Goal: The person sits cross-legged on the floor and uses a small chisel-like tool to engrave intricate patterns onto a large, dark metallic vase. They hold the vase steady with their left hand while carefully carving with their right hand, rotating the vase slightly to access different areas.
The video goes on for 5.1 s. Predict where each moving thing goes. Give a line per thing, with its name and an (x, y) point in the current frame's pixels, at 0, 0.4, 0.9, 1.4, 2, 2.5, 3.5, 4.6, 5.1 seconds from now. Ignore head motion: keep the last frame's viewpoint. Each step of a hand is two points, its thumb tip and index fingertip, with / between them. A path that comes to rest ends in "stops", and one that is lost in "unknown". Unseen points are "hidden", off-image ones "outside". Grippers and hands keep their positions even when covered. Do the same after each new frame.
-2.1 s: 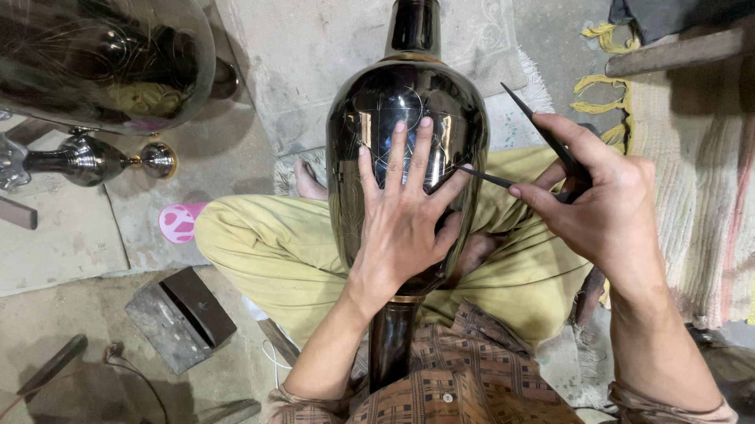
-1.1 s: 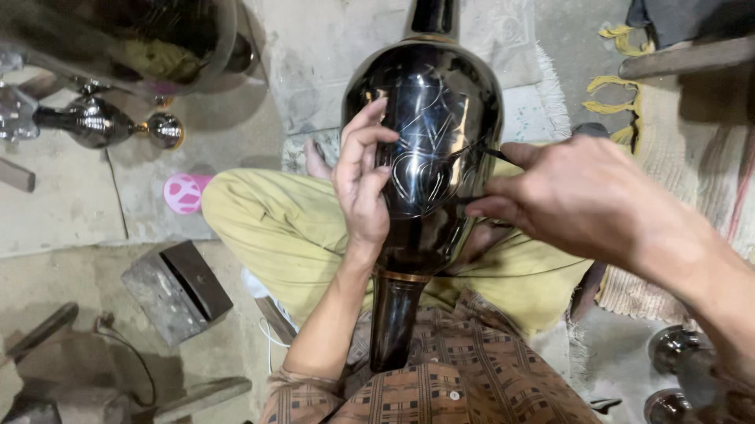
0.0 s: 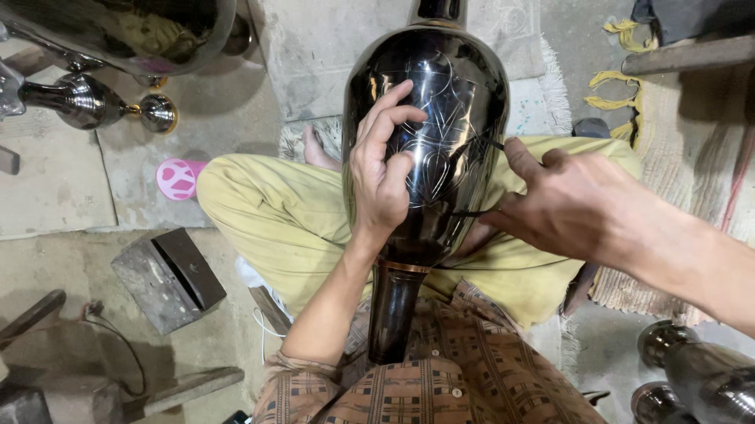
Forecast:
large black engraved vase: (425, 147) (420, 149) (423, 144) (426, 145) (428, 146) (429, 146) (432, 155) (439, 157) (438, 158)
black metal divider compass: (501, 179) (495, 178) (511, 181) (513, 181) (518, 184) (523, 178) (535, 98) (596, 137) (591, 136)
left hand: (403, 159)/(421, 122) (455, 145)/(483, 132) (449, 145)/(483, 130) (455, 148)/(485, 131) (456, 152)/(487, 132) (458, 152)/(489, 132) (372, 124)/(349, 82) (481, 202)/(494, 163) (485, 203)/(497, 149)
right hand: (473, 211)/(452, 203) (472, 216)/(512, 212) (515, 196)/(468, 203) (489, 228)/(536, 218) (541, 190)/(509, 181) (539, 200)/(532, 190) (526, 93)/(527, 77) (553, 163)/(595, 95) (552, 161)/(579, 89)

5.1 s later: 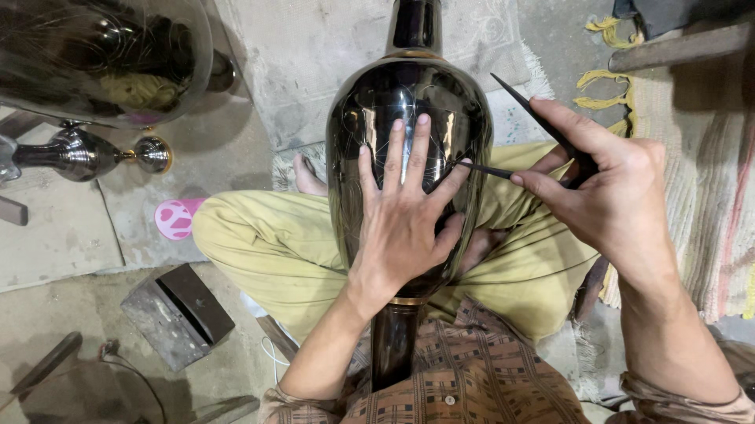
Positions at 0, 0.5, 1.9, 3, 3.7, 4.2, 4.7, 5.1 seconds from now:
large black engraved vase: (408, 177) (407, 177) (383, 176) (394, 170) (398, 170) (399, 168) (400, 168) (411, 173)
black metal divider compass: (552, 147) (548, 150) (454, 195) (485, 196) (495, 196) (497, 190) (498, 188) (534, 124)
left hand: (458, 218)/(465, 164) (455, 220)/(463, 166) (365, 189)/(382, 156) (404, 183)/(450, 155) (409, 186)/(453, 156) (405, 191)/(455, 155) (401, 192)/(453, 152) (346, 146)/(341, 108)
right hand: (518, 173)/(534, 102) (516, 175)/(529, 101) (454, 244)/(496, 214) (504, 213)/(490, 205) (507, 226)/(506, 200) (521, 204)/(520, 184) (520, 222)/(540, 182) (554, 144)/(541, 116)

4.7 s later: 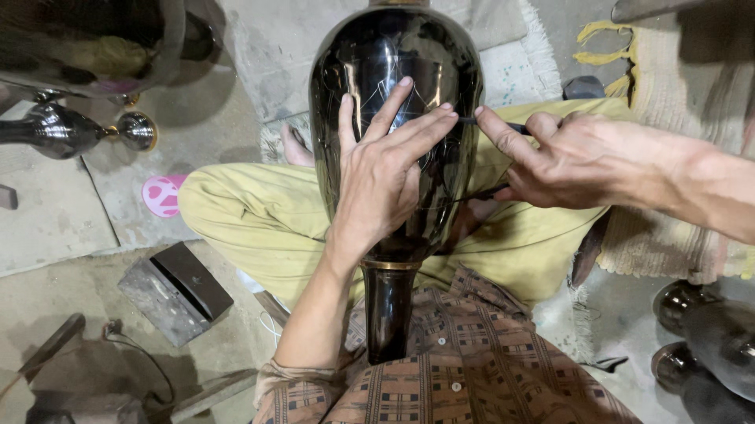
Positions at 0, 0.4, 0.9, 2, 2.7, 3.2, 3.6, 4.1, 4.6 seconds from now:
large black engraved vase: (395, 134) (407, 141) (406, 142) (394, 142) (394, 143) (394, 141) (394, 142) (393, 144) (381, 141)
black metal divider compass: (499, 155) (540, 83) (504, 47) (549, 97) (546, 99) (545, 97) (542, 97) (512, 92) (452, 163)
left hand: (397, 161)/(453, 115) (336, 113)/(329, 71) (311, 116)/(310, 99) (446, 188)/(456, 131) (444, 187)/(452, 130) (444, 188)/(452, 130) (444, 188)/(452, 131) (412, 167)/(425, 132) (348, 165)/(360, 130)
right hand: (523, 191)/(544, 147) (561, 104)/(547, 74) (488, 46)/(501, 27) (514, 128)/(532, 50) (511, 129)/(518, 56) (511, 129)/(516, 55) (509, 131)/(514, 53) (500, 120)/(483, 43) (443, 209)/(465, 189)

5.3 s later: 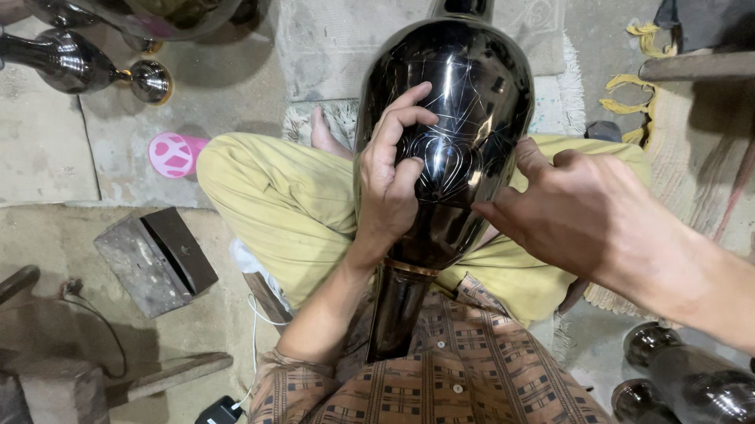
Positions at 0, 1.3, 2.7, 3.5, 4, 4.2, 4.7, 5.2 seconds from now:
large black engraved vase: (441, 144) (446, 142) (454, 140) (446, 149) (442, 149) (443, 150) (443, 150) (472, 146)
black metal divider compass: (510, 171) (527, 185) (534, 180) (611, 111) (553, 74) (567, 61) (618, 103) (647, 132)
left hand: (408, 164)/(431, 123) (443, 170)/(495, 148) (455, 183)/(508, 152) (363, 111)/(368, 66) (369, 110)/(365, 69) (353, 113)/(355, 88) (352, 120)/(353, 83) (516, 200)/(529, 157)
right hand: (501, 221)/(522, 227) (554, 199)/(532, 200) (560, 208)/(560, 182) (611, 108)/(596, 90) (551, 68)/(538, 59) (561, 55)/(549, 42) (586, 101)/(606, 66) (597, 155)/(645, 83)

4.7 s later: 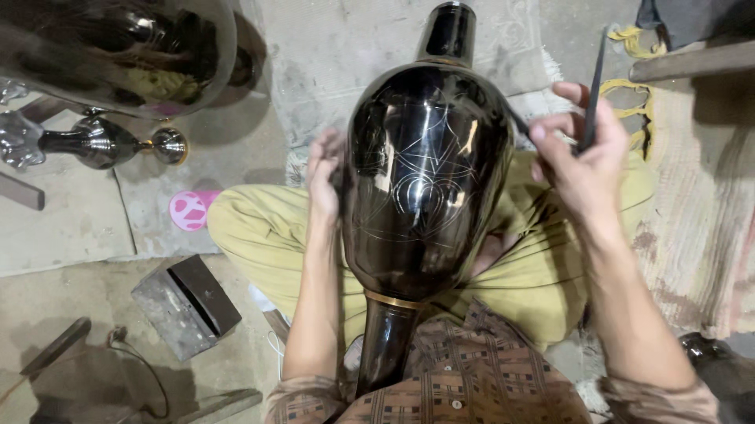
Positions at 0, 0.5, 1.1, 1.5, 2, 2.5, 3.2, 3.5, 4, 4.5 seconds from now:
black metal divider compass: (572, 124) (588, 155) (585, 167) (578, 164) (575, 165) (576, 165) (572, 165) stops
left hand: (334, 161)/(334, 128) (476, 229)/(483, 187) (478, 232)/(492, 175) (477, 232)/(492, 174) (476, 230)/(490, 173) (476, 231)/(488, 174) stops
right hand: (540, 126)/(557, 90) (548, 180)/(575, 110) (546, 192)/(562, 128) (546, 189)/(558, 127) (546, 185)/(556, 127) (544, 188)/(558, 124) (543, 190)/(551, 126) (542, 191)/(552, 127) (542, 190)/(549, 126) (539, 192)/(544, 124)

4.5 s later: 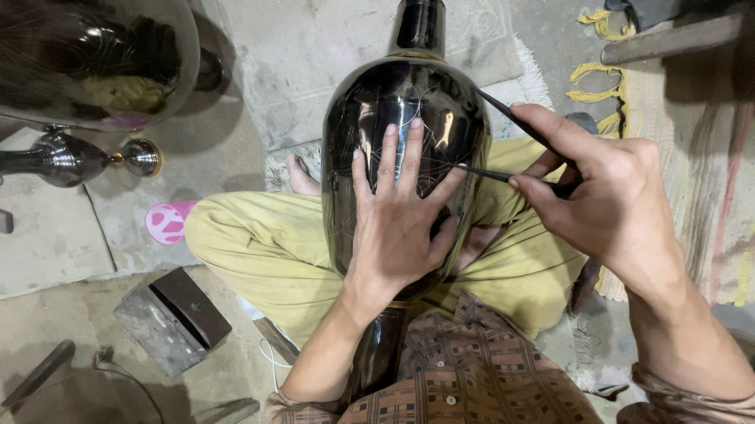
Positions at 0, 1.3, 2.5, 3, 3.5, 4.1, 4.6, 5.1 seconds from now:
large black engraved vase: (405, 178) (380, 176) (390, 171) (394, 170) (394, 167) (396, 168) (408, 174) (400, 170)
black metal divider compass: (544, 150) (455, 199) (477, 200) (482, 199) (490, 193) (495, 191) (552, 117) (499, 86)
left hand: (453, 223)/(463, 166) (363, 190)/(375, 152) (408, 186)/(442, 155) (403, 187)/(441, 152) (405, 185)/(441, 152) (405, 185)/(443, 151) (341, 141)/(329, 101) (319, 146)/(320, 116)
right hand: (518, 179)/(517, 110) (444, 250)/(469, 212) (480, 233)/(508, 213) (481, 237)/(518, 208) (502, 219)/(523, 194) (516, 212)/(525, 196) (546, 132)/(544, 111) (484, 89)/(481, 77)

